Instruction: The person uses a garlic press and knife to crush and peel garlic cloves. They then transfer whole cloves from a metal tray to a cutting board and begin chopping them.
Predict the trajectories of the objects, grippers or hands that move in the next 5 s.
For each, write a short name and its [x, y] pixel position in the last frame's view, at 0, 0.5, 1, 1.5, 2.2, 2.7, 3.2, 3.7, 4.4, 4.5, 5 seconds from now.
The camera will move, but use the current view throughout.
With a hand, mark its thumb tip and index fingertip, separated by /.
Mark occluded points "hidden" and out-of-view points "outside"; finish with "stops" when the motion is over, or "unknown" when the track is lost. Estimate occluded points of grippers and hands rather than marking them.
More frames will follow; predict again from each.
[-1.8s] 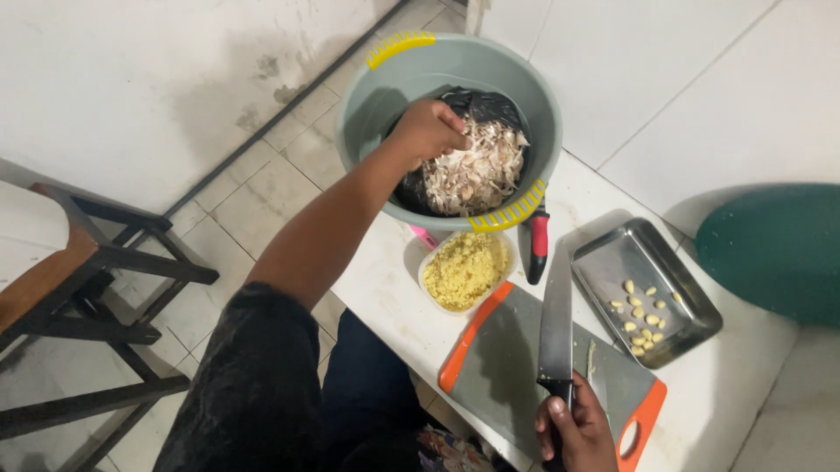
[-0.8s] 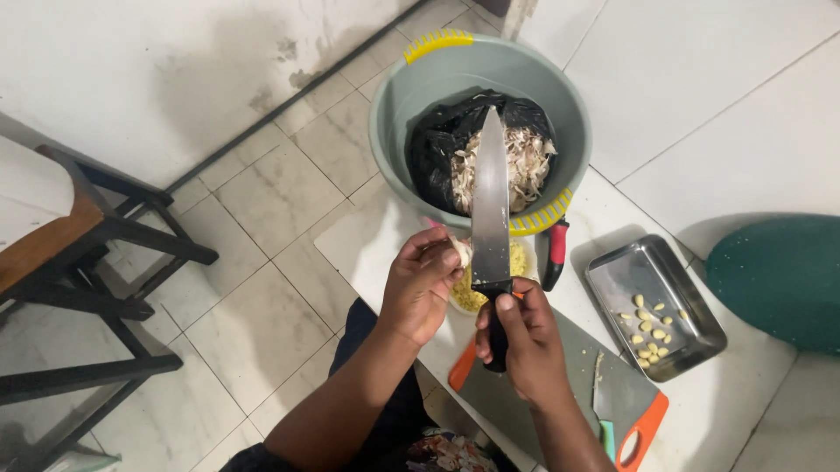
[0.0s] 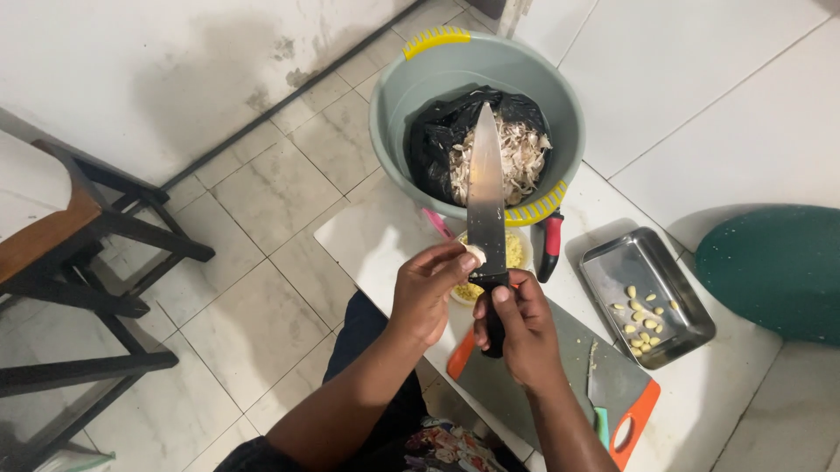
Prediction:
large black-handled chef's knife: [487, 229] [456, 248] [461, 281] [462, 296] [469, 321] [475, 334] [477, 347] [457, 400] [473, 339] [474, 333] [450, 347]
piece of papery garlic skin: [475, 254] [456, 271] [453, 277] [444, 279] [440, 282] [440, 280] [435, 280] [362, 233] [426, 330] [425, 324] [452, 371]
left hand: [469, 262]/[467, 250] [458, 279]/[458, 277] [455, 284]/[452, 291] [450, 286]/[442, 299] [445, 291]/[443, 290] [445, 288]/[440, 288] [438, 289]/[434, 284] [361, 234]/[361, 252] [421, 339]/[432, 328] [416, 333]/[419, 316] [443, 360]/[443, 365]
right hand: [500, 290]/[495, 290] [481, 307]/[474, 317] [488, 332]/[477, 338] [490, 350]/[484, 365] [498, 376]/[484, 379] [505, 385]/[490, 391] [507, 399]/[489, 401] [497, 443]/[480, 442] [498, 412]/[475, 379] [485, 395]/[468, 378] [475, 392]/[454, 444]

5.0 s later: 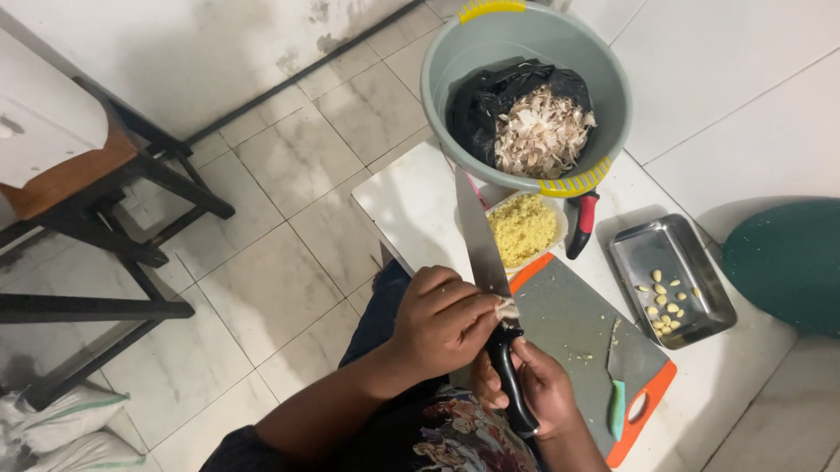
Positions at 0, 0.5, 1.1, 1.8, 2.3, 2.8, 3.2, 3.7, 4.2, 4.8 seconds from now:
large black-handled chef's knife: [495, 296] [488, 324] [495, 313] [518, 298] [571, 305] [584, 258] [561, 257] [535, 250] [530, 277] [526, 295]
piece of papery garlic skin: [507, 309] [428, 234] [426, 216] [526, 273] [517, 257] [539, 283] [536, 285] [527, 270] [517, 260] [514, 258]
left hand: [499, 299]/[498, 304] [422, 234]/[417, 247] [425, 215]/[420, 233] [518, 271]/[514, 271] [515, 264]/[510, 259] [540, 290]/[541, 291] [532, 290]/[535, 284] [528, 276]/[525, 272] [517, 269]/[510, 260] [512, 261]/[510, 256]
right hand: [517, 339]/[493, 385] [513, 361]/[458, 349] [521, 352]/[467, 334] [540, 340]/[489, 327] [572, 340]/[548, 312] [574, 318]/[588, 294] [562, 316]/[575, 295] [543, 315]/[550, 306] [542, 344]/[542, 335] [537, 363]/[536, 352]

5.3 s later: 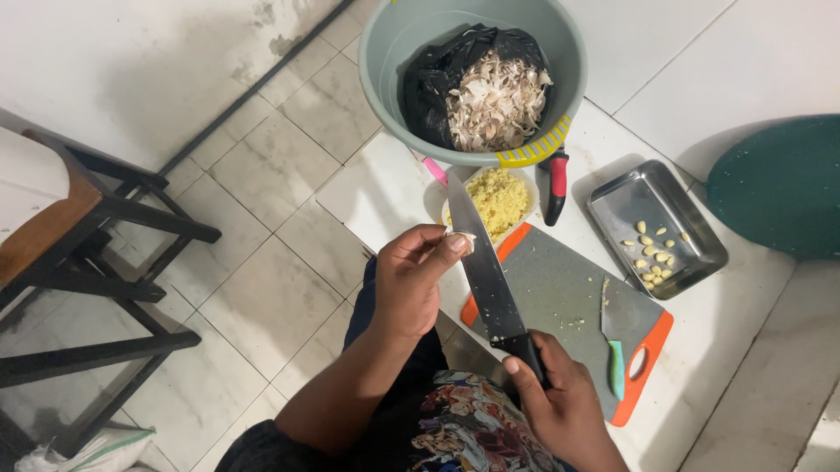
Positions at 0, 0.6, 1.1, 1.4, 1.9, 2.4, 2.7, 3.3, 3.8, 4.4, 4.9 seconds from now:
large black-handled chef's knife: [491, 292] [502, 316] [531, 298] [501, 244] [470, 243] [479, 252] [484, 271] [502, 246] [462, 287] [462, 289] [485, 281]
piece of papery garlic skin: [463, 240] [459, 235] [400, 209] [473, 288] [464, 267] [469, 253] [425, 216] [436, 275] [443, 270] [439, 292] [390, 249]
left hand: [458, 242]/[459, 236] [454, 236]/[455, 230] [393, 208]/[400, 205] [469, 296]/[478, 284] [466, 278]/[467, 266] [467, 258]/[467, 257] [419, 215]/[420, 228] [441, 274]/[437, 270] [447, 270]/[426, 273] [445, 286]/[415, 298] [393, 253]/[371, 251]
right hand: [512, 360]/[513, 346] [523, 375]/[526, 374] [572, 367]/[563, 314] [517, 320]/[562, 270] [493, 311]/[538, 277] [505, 317]/[534, 294] [507, 335]/[534, 315] [530, 321]/[520, 300] [506, 356]/[498, 337] [510, 357]/[501, 337] [525, 355]/[517, 340]

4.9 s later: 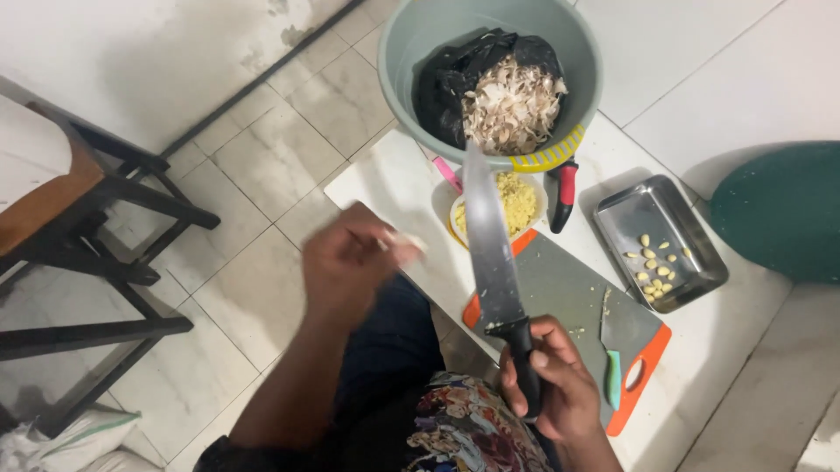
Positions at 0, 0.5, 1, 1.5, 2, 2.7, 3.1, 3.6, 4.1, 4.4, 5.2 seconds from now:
large black-handled chef's knife: [497, 282] [497, 299] [502, 275] [504, 269] [497, 262] [486, 259] [484, 278] [480, 287] [479, 297] [481, 309] [506, 261]
piece of papery garlic skin: [409, 244] [425, 160] [454, 201] [467, 250] [471, 240] [465, 227] [455, 222] [449, 217] [443, 208] [436, 190] [475, 257]
left hand: [412, 247]/[391, 244] [416, 158]/[400, 172] [452, 202]/[444, 205] [469, 258]/[463, 244] [470, 244]/[468, 233] [464, 231]/[469, 237] [454, 228]/[459, 231] [445, 220]/[452, 220] [437, 212]/[443, 214] [426, 192]/[435, 191] [464, 256]/[469, 250]
right hand: [534, 358]/[526, 343] [534, 364]/[525, 346] [527, 317]/[522, 324] [524, 324]/[507, 319] [518, 321]/[508, 312] [509, 316]/[494, 308] [507, 336]/[493, 329] [503, 346]/[490, 348] [503, 353]/[483, 349] [508, 362]/[487, 358] [529, 322]/[499, 324]

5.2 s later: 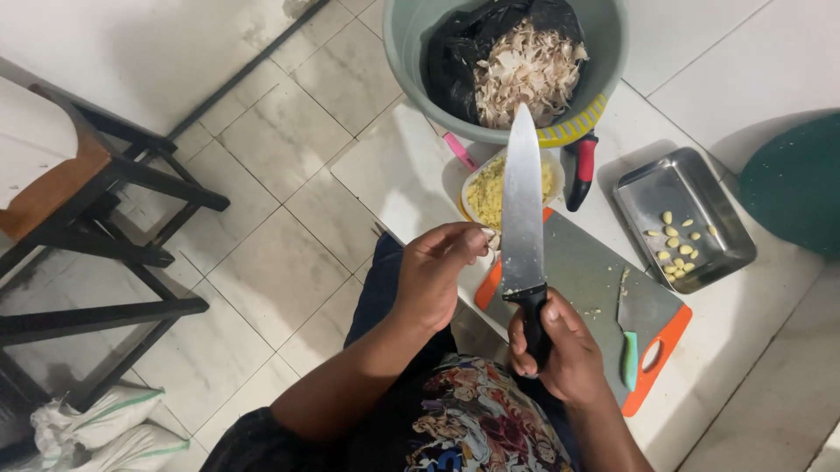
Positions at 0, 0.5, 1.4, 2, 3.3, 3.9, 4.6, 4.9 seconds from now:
large black-handled chef's knife: [524, 243] [511, 239] [492, 243] [499, 268] [535, 253] [531, 270] [530, 269] [531, 262]
piece of papery garlic skin: [491, 239] [496, 240] [476, 220] [422, 114] [517, 219] [509, 214] [509, 187] [499, 154]
left hand: [479, 238]/[484, 231] [489, 249]/[495, 232] [471, 215]/[478, 220] [406, 97]/[419, 107] [520, 208]/[517, 201] [515, 197]/[512, 186] [513, 165]/[509, 161] [501, 129]/[503, 129]
right hand: [548, 307]/[516, 308] [533, 303]/[507, 304] [514, 310]/[490, 314] [526, 330]/[504, 332] [556, 308]/[537, 326] [553, 334]/[546, 359] [554, 331]/[551, 361] [555, 322]/[548, 347]

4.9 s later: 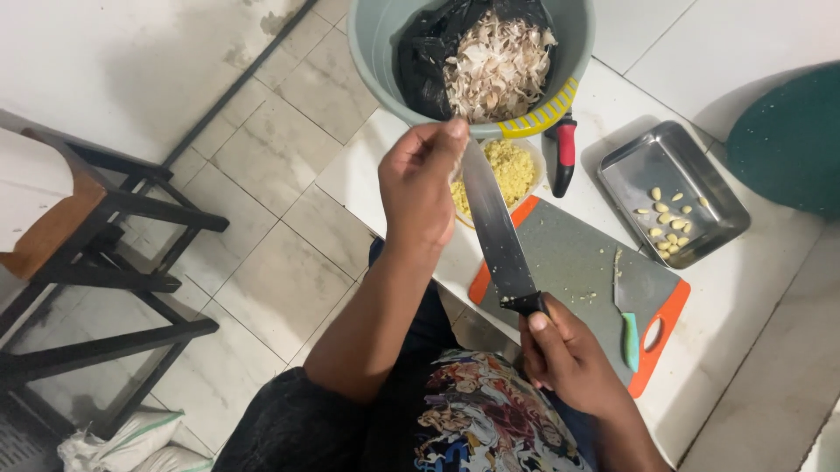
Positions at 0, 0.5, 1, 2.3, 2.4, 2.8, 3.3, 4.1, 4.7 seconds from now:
large black-handled chef's knife: [507, 258] [595, 208] [552, 192] [531, 233] [529, 243] [529, 296] [601, 298] [619, 223] [722, 285]
piece of papery garlic skin: [459, 155] [478, 158] [518, 194] [515, 215] [513, 211] [469, 87] [483, 59] hidden hidden
left hand: [457, 129]/[461, 129] [459, 144]/[476, 142] [507, 193]/[517, 182] [514, 207]/[508, 197] [512, 205]/[504, 191] [465, 81]/[460, 70] [484, 54]/[469, 55] [527, 166]/[520, 143] [490, 244]/[473, 176]
right hand: [534, 316]/[531, 342] [611, 274]/[564, 278] [571, 255]/[532, 257] [552, 295]/[531, 314] [554, 302]/[530, 321] [564, 339]/[575, 364] [630, 335]/[590, 342] [608, 270]/[602, 282] [691, 317]/[685, 333]

